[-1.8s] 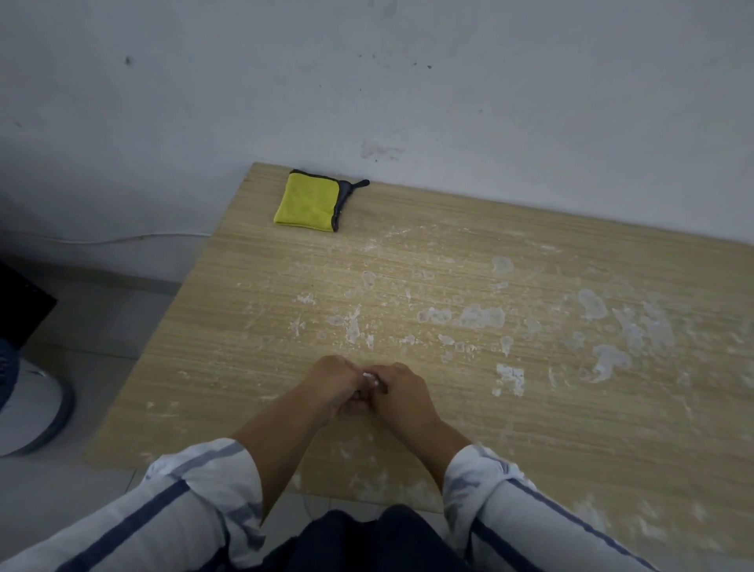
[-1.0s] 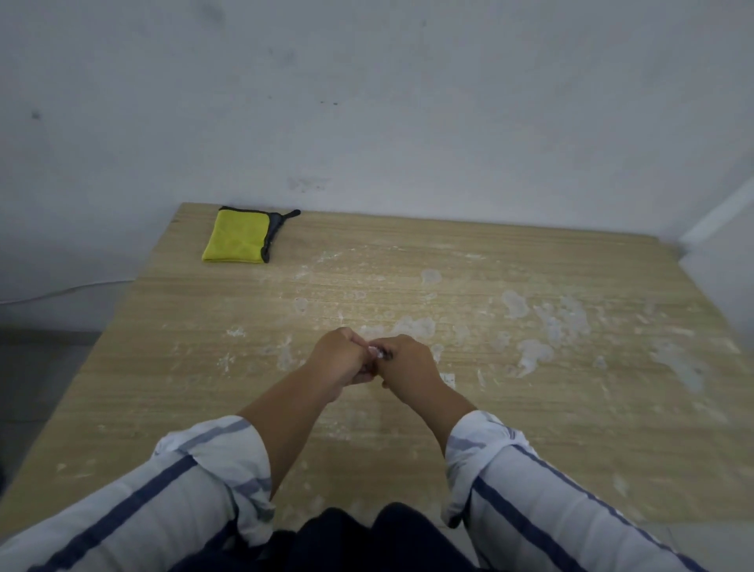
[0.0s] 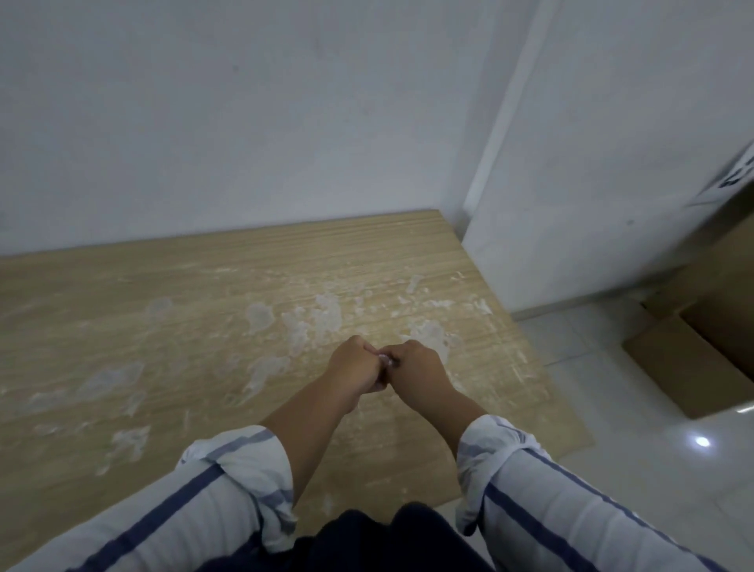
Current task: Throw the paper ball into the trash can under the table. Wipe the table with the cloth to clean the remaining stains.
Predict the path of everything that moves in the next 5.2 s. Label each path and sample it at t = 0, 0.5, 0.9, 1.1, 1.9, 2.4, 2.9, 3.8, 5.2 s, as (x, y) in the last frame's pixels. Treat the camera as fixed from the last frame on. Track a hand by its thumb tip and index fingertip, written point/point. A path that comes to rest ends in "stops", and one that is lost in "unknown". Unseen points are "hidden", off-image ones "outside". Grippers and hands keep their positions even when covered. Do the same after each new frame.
white paper scraps: (385, 359) (504, 355) (597, 381) (603, 385) (541, 401) (542, 431) (542, 431) hidden hidden
left hand: (386, 359)/(379, 355) (498, 355)/(495, 354) (587, 375)/(584, 376) (591, 378)/(588, 381) (542, 365)/(520, 333) (545, 363)/(523, 331) (550, 364)/(525, 333) (483, 312)/(446, 285) outside
right hand: (388, 357)/(377, 362) (499, 355)/(482, 357) (580, 373)/(560, 374) (586, 378)/(568, 380) (541, 401)/(536, 408) (528, 409)/(527, 410) (536, 375)/(528, 381) (499, 305)/(476, 291) outside

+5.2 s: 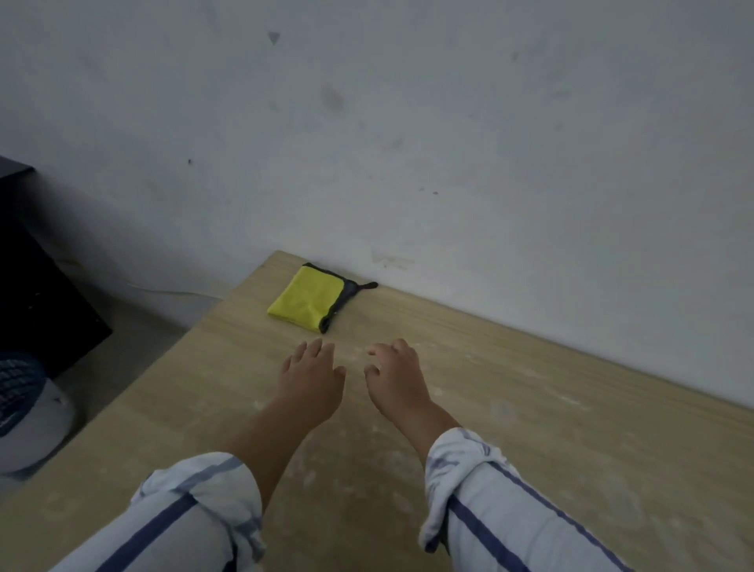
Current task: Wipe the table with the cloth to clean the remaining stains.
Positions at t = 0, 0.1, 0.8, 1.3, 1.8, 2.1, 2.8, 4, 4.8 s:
yellow and gray cloth: (312, 297) (312, 297) (309, 296) (322, 408) (394, 477) (420, 509) (312, 466) (439, 409) (368, 344)
left hand: (341, 362)/(329, 336) (318, 355)/(310, 332) (282, 327)/(280, 308) (316, 390)/(323, 376) (314, 482)/(313, 433) (240, 498)/(236, 442) (185, 473)/(183, 427) (253, 391)/(246, 360) (285, 358)/(275, 330)
right hand: (372, 365)/(368, 350) (342, 358)/(340, 343) (311, 313)/(314, 320) (315, 417)/(323, 397) (403, 499)/(383, 473) (356, 554)/(392, 506) (311, 493)/(333, 458) (426, 431)/(434, 406) (345, 351)/(350, 328)

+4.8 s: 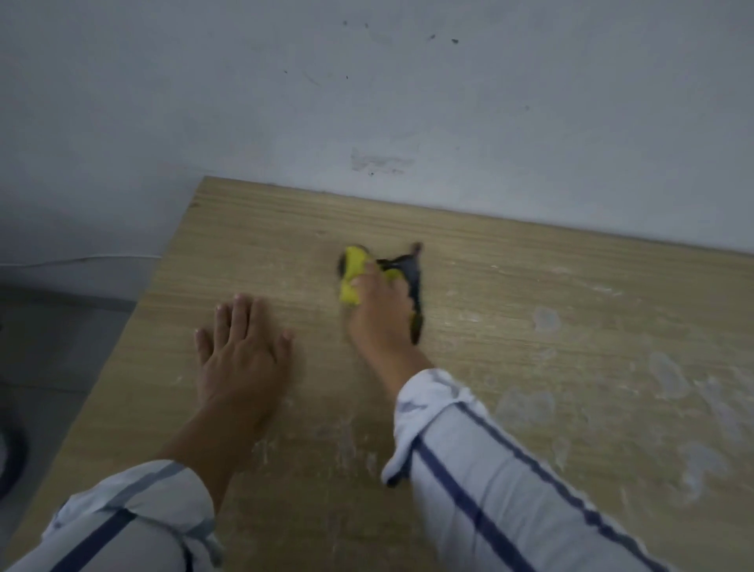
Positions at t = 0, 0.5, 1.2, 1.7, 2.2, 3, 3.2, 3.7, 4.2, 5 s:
yellow and gray cloth: (377, 281) (375, 278) (252, 314) (232, 393) (203, 337) (278, 321) (122, 296) (120, 361) (97, 430) (221, 560)
left hand: (284, 329)/(254, 294) (280, 326)/(254, 292) (167, 382)/(164, 337) (176, 383)/(172, 341) (224, 366)/(230, 335) (292, 357)/(291, 316) (148, 317)/(139, 299) (148, 392)/(141, 356) (129, 472)/(123, 429) outside
right hand: (357, 298)/(354, 268) (348, 290)/(358, 255) (223, 328)/(223, 301) (241, 385)/(248, 364) (330, 438)/(345, 413) (314, 394)/(333, 373) (315, 391)/(332, 371) (317, 392)/(333, 371) (294, 452)/(310, 418) (304, 521)/(314, 466)

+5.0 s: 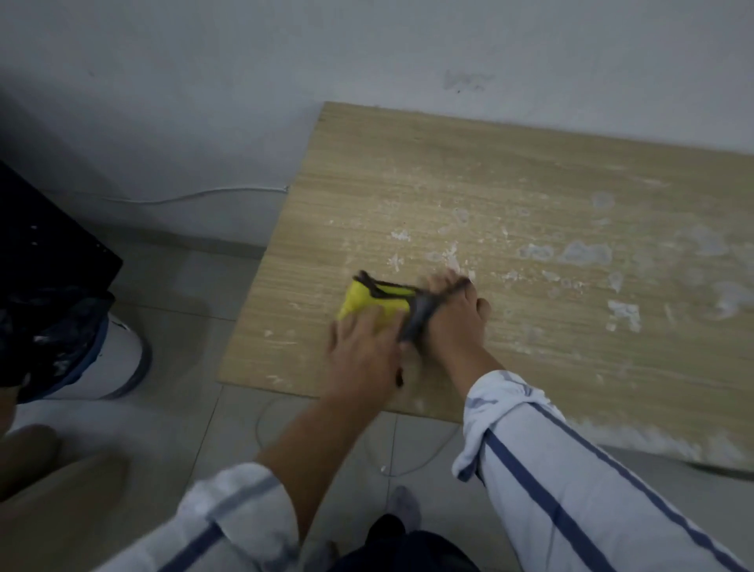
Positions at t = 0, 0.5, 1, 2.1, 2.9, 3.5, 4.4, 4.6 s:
yellow and gray cloth: (382, 307) (315, 303) (352, 322) (605, 390) (528, 329) (638, 362) (466, 267) (577, 269)
left hand: (394, 350)/(388, 325) (337, 331)/(332, 311) (364, 340)/(356, 318) (419, 340)/(409, 303) (468, 322)/(456, 284) (493, 316)/(478, 283) (426, 259)/(418, 230) (428, 254)/(417, 227)
right hand: (429, 300)/(431, 272) (418, 328)/(421, 305) (395, 323)/(397, 298) (574, 397)/(586, 383) (495, 340)/(504, 321) (602, 363)/(612, 344) (439, 282)/(440, 284) (555, 268)/(571, 266)

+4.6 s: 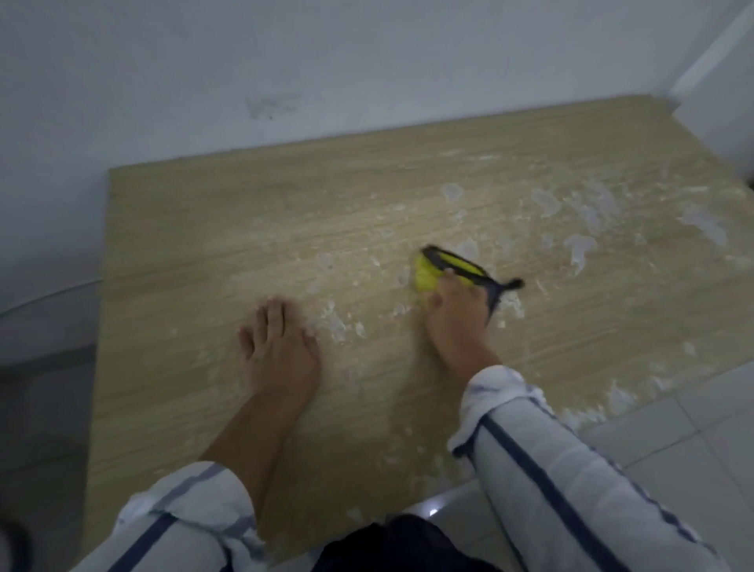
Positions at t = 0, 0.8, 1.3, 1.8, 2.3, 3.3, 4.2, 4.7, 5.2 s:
yellow and gray cloth: (455, 278) (392, 232) (412, 187) (429, 150) (465, 159) (665, 288) (737, 343) (741, 294) (675, 285)
left hand: (305, 325)/(283, 296) (344, 251)/(325, 226) (371, 220)/(350, 198) (395, 199)/(377, 181) (438, 197)/(421, 177) (492, 260)/(478, 231) (558, 301)/(539, 268) (593, 293)/(572, 261) (506, 302)/(482, 273)
right hand: (435, 287)/(449, 274) (373, 244)/(384, 228) (399, 199)/(408, 185) (411, 158)/(416, 147) (446, 163)/(448, 151) (654, 274)/(649, 289) (717, 344)/(724, 344) (728, 301)/(734, 296) (663, 287)/(670, 283)

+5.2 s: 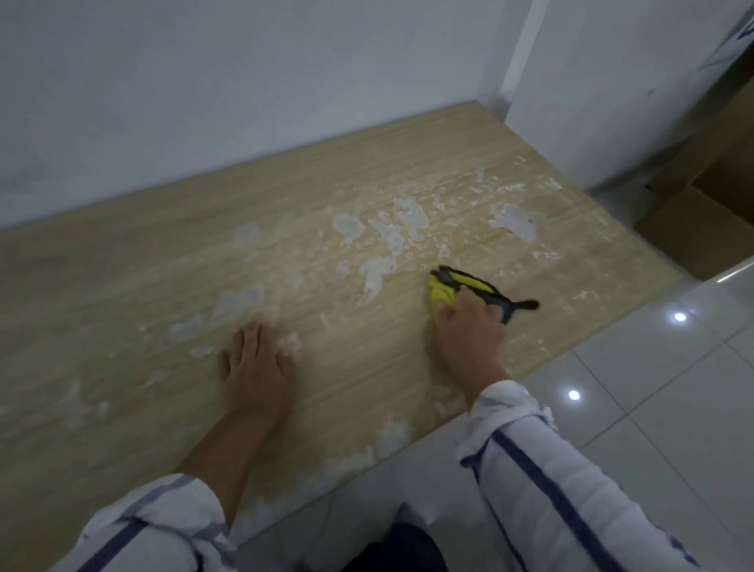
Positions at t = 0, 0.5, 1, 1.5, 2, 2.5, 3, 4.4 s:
yellow and gray cloth: (467, 296) (403, 309) (387, 286) (480, 250) (535, 249) (559, 252) (575, 265) (533, 257)
left hand: (280, 347)/(259, 319) (211, 382)/(188, 352) (247, 346)/(226, 315) (375, 270)/(354, 249) (421, 252)/(402, 229) (456, 255)/(438, 231) (482, 263)/(464, 238) (497, 256)/(478, 233)
right hand: (451, 301)/(468, 294) (387, 318)/(399, 309) (373, 298)/(385, 278) (466, 262)/(472, 252) (523, 268)/(527, 252) (547, 265)/(550, 253) (559, 283)/(566, 265) (534, 277)/(519, 270)

